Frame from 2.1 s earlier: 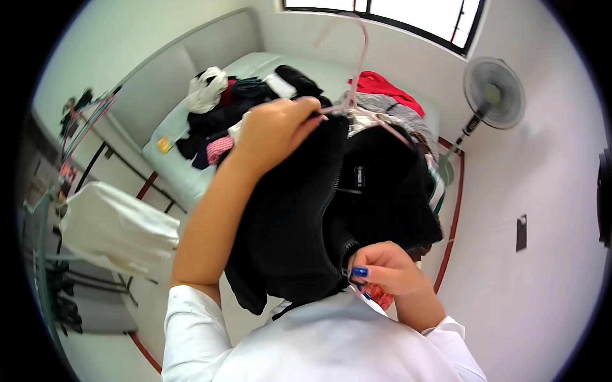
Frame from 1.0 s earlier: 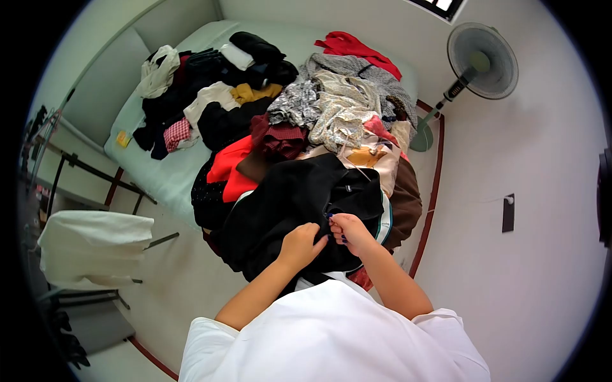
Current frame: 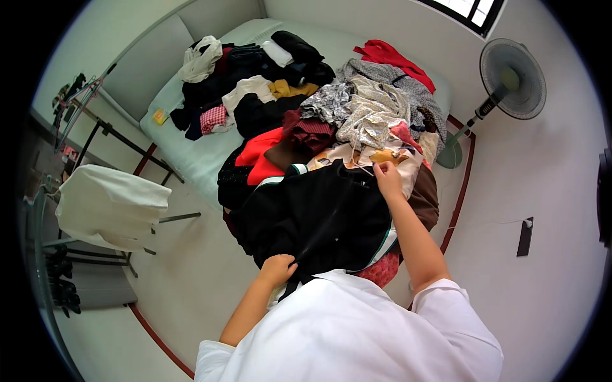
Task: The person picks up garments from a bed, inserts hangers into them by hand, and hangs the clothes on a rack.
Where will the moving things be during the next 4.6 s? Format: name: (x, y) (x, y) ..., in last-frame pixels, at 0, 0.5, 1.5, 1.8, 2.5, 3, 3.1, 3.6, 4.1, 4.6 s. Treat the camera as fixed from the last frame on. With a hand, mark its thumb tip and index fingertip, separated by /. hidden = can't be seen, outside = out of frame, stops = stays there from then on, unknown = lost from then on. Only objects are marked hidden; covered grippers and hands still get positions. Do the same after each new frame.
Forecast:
black zip jacket with white-green sleeve stripes: (314, 218) (312, 221) (315, 224) (309, 228) (305, 225) (304, 233) (305, 233) (307, 251) (301, 231) (296, 234)
light pink plastic hanger: (355, 163) (350, 171) (348, 188) (339, 203) (344, 192) (319, 207) (325, 206) (311, 196) (321, 200) (302, 220)
left hand: (296, 266)/(290, 265) (295, 267)/(289, 266) (258, 205)/(252, 209) (254, 210)/(250, 214) (239, 206)/(240, 209) (294, 200)/(296, 190) (288, 200)/(288, 191) (319, 233)/(317, 226) (261, 185)/(263, 177) (238, 193)/(252, 196)
right hand: (374, 164)/(378, 168) (369, 192)/(381, 178) (381, 182)/(385, 179) (352, 184)/(358, 186) (355, 166)/(361, 169) (339, 176)/(345, 176) (341, 176)/(348, 175) (326, 176)/(332, 175) (340, 172)/(346, 171) (342, 184)/(350, 188)

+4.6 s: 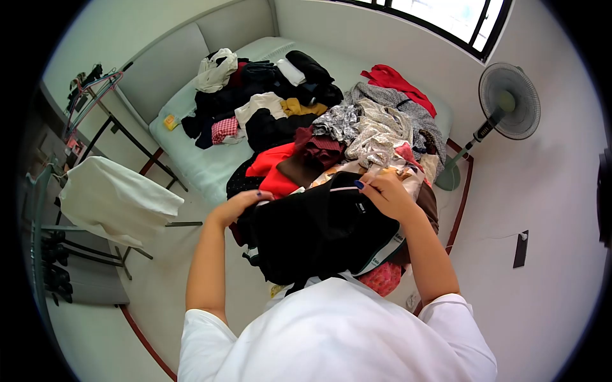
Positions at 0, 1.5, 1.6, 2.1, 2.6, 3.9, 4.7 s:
black zip jacket with white-green sleeve stripes: (316, 232) (314, 242) (314, 240) (279, 213) (258, 230) (224, 295) outside
light pink plastic hanger: (359, 185) (338, 172) (339, 171) (243, 159) (194, 193) (180, 264) outside
left hand: (261, 193)/(272, 198) (280, 211)/(276, 205) (280, 212)/(273, 209) (214, 193)/(211, 197) (178, 224)/(177, 230) (156, 304)/(157, 295) outside
right hand: (361, 186)/(367, 191) (332, 188)/(338, 194) (332, 190)/(334, 190) (348, 206)/(363, 186) (364, 188)/(353, 178) (238, 226)/(233, 213) outside

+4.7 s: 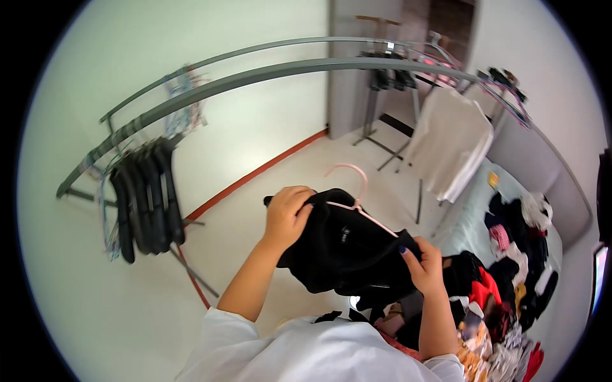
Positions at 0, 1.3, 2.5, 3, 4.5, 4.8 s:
black zip jacket with white-green sleeve stripes: (344, 253) (352, 233) (430, 149) (426, 108) (458, 113) (458, 123)
light pink plastic hanger: (357, 205) (373, 188) (434, 128) (431, 90) (466, 90) (466, 90)
left hand: (311, 206)/(312, 196) (291, 196)/(288, 197) (426, 149)/(427, 148) (438, 112)/(438, 108) (478, 117)/(471, 116) (441, 110)/(438, 103)
right hand: (402, 250)/(406, 248) (410, 221)/(417, 219) (437, 131)/(438, 127) (441, 112)/(436, 114) (476, 124)/(476, 116) (476, 122)/(478, 122)

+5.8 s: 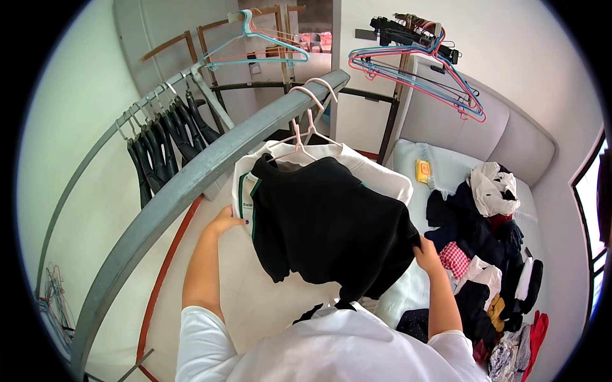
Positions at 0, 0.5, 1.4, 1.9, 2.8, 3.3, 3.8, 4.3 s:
black zip jacket with white-green sleeve stripes: (330, 222) (324, 218) (327, 218) (308, 223) (320, 215) (312, 219) (309, 222) (306, 216)
left hand: (246, 222)/(247, 210) (210, 203)/(205, 201) (252, 199)/(249, 188) (204, 182)/(200, 172) (237, 159)/(235, 152) (241, 190)/(236, 174) (242, 175)/(241, 157) (228, 155)/(227, 148)
right hand: (414, 246)/(411, 238) (445, 241)/(445, 240) (380, 252)/(387, 227) (402, 237)/(411, 231) (390, 218)/(392, 212) (382, 218)/(388, 208) (357, 211)/(364, 205) (355, 207)/(358, 201)

